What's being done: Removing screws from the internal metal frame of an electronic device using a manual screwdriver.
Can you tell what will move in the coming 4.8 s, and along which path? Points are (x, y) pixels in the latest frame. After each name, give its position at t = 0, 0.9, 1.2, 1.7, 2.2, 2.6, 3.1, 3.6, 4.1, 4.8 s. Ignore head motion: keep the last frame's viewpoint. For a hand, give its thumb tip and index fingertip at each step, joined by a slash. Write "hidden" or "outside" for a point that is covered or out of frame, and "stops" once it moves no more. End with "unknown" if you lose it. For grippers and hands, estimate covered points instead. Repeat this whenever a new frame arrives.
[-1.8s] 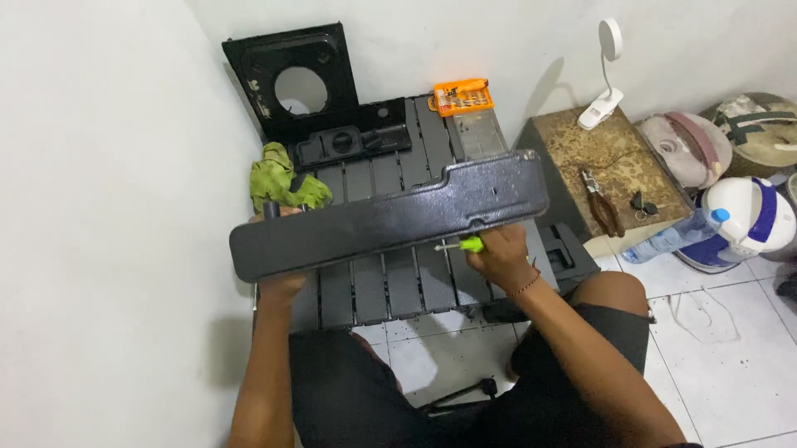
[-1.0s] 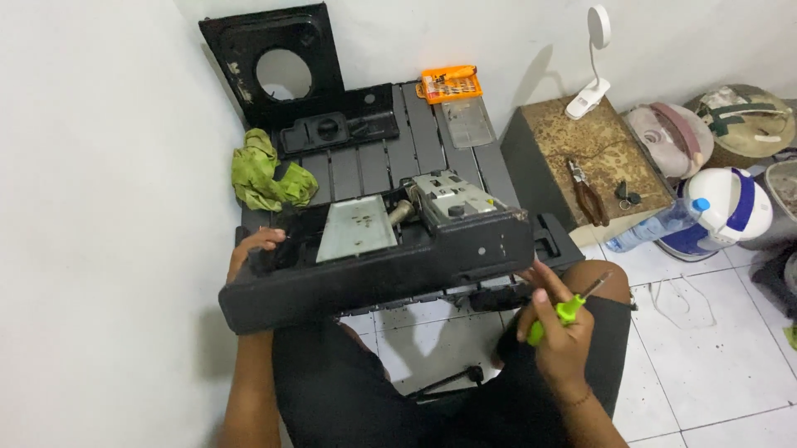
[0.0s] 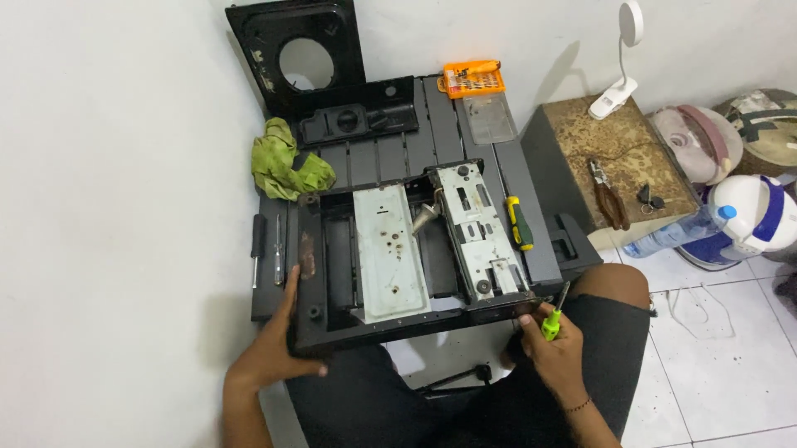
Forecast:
black portable stove body with metal frame: (405, 255) (398, 234) (400, 237) (396, 239) (399, 236) (400, 236) (404, 239) (397, 240) stops
lime green screwdriver: (553, 322) (529, 306) (535, 308) (580, 317) (579, 304) (575, 312) (606, 250) (496, 118) stops
left hand: (322, 377)/(297, 267) (355, 327)/(302, 262) (357, 325)/(299, 273) (454, 313)/(438, 303) (460, 308)/(443, 300) (457, 306)/(442, 302) (477, 297)/(450, 278) (475, 186)/(443, 143) stops
right hand: (525, 322)/(529, 311) (505, 298)/(512, 304) (509, 303)/(514, 291) (573, 333)/(585, 304) (584, 320)/(579, 289) (590, 322)/(602, 305) (638, 219)/(642, 204) (487, 97)/(516, 75) stops

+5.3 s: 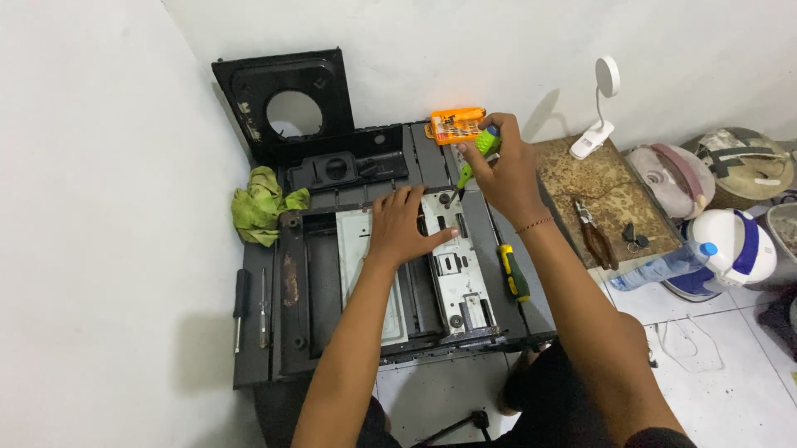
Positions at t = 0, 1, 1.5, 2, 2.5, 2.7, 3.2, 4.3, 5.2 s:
lime green screwdriver: (472, 163) (461, 160) (465, 157) (459, 163) (461, 161) (452, 159) (460, 158) (456, 156) (454, 153)
right hand: (462, 141)/(486, 123) (446, 131)/(460, 124) (446, 126)/(447, 151) (458, 123)/(460, 127) (459, 124)/(468, 120) (476, 121)/(448, 122) (484, 123)/(468, 115) (471, 124)/(468, 117) (471, 126)/(448, 118)

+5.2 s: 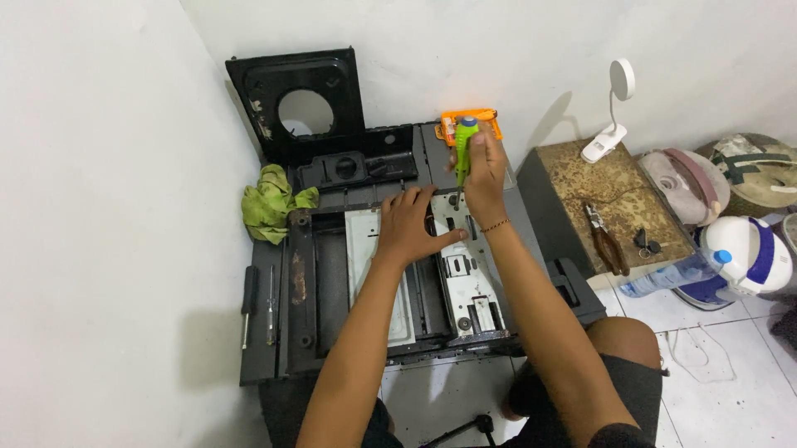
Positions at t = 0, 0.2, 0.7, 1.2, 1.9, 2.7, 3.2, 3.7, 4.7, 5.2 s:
lime green screwdriver: (463, 157) (471, 151) (460, 156) (465, 164) (476, 162) (465, 165) (475, 164) stops
left hand: (465, 232)/(434, 188) (465, 233)/(435, 188) (465, 231)/(435, 187) (458, 218)/(432, 186) (481, 161)/(479, 153) (484, 180)/(469, 167) (475, 182)/(481, 169) stops
right hand: (481, 130)/(458, 121) (464, 137)/(484, 122) (467, 145)/(459, 124) (453, 150)/(467, 126) (469, 154)/(474, 129) (484, 157)/(491, 126) (479, 162)/(483, 115) (486, 203)/(472, 192) (466, 223)/(463, 213) (458, 223)/(457, 214)

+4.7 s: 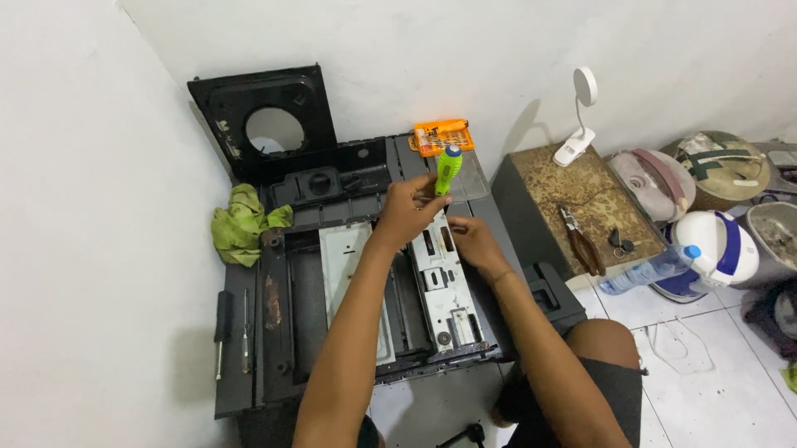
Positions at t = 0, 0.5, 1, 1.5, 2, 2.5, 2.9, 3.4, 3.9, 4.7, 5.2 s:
lime green screwdriver: (446, 177) (445, 176) (445, 176) (446, 178) (441, 177) (440, 176) (440, 176) (430, 168) (414, 195) stops
left hand: (448, 197)/(446, 177) (448, 197)/(448, 177) (449, 197)/(448, 180) (450, 197)/(448, 180) (448, 195)/(444, 183) (448, 194)/(444, 185) (447, 194)/(443, 182) (443, 189)/(435, 180) (420, 206)/(415, 210) (415, 200)/(418, 207) (408, 197)/(413, 205)
right hand: (441, 234)/(437, 224) (433, 235)/(432, 225) (440, 229)/(435, 220) (438, 236)/(434, 226) (446, 230)/(436, 225) (446, 224)/(440, 220) (445, 226)/(441, 214) (431, 218)/(441, 217) (440, 215)/(439, 223) (445, 216)/(437, 222) (439, 224)/(443, 224)

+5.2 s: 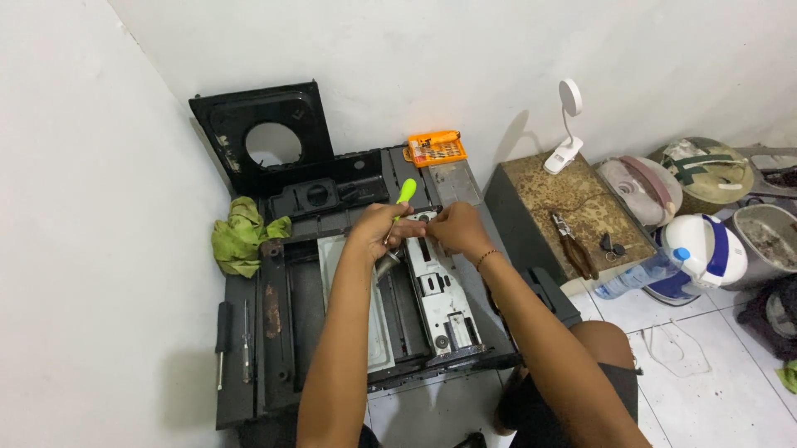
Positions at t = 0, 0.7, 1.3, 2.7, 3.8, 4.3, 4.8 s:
lime green screwdriver: (403, 199) (403, 199) (409, 202) (402, 205) (406, 202) (417, 188) (455, 176)
left hand: (403, 203)/(408, 210) (402, 203)/(408, 209) (409, 208)/(412, 217) (403, 204)/(410, 214) (411, 206)/(409, 215) (404, 193)/(411, 208) (421, 230)/(426, 222)
right hand: (434, 228)/(438, 228) (432, 231)/(434, 235) (432, 227)/(435, 237) (430, 224)/(432, 232) (416, 210)/(418, 209) (411, 216)/(410, 197) (432, 197)/(439, 184)

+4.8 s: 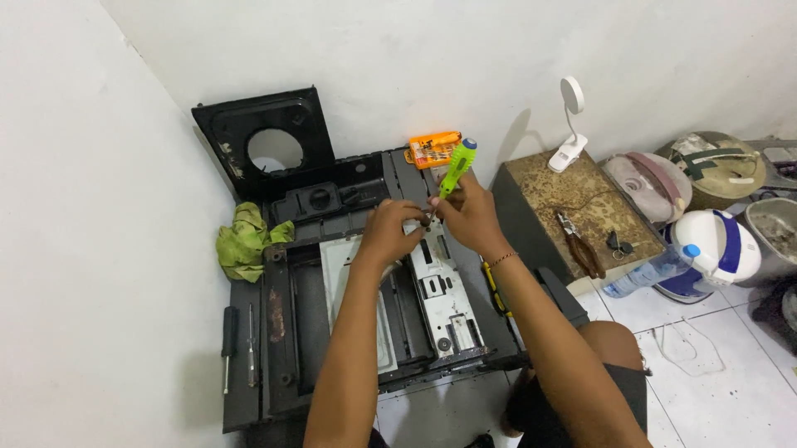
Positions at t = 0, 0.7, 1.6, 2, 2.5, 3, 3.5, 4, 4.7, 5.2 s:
lime green screwdriver: (453, 175) (433, 190) (436, 191) (441, 196) (444, 198) (441, 200) (458, 186) (536, 222) (598, 347) (602, 348)
right hand: (430, 197)/(437, 184) (421, 209)/(428, 194) (428, 186)/(424, 150) (435, 198)/(428, 157) (443, 197)/(440, 161) (442, 200)/(435, 170) (465, 180)/(468, 147) (563, 214)/(588, 178) (623, 336)/(616, 305) (626, 334)/(615, 304)

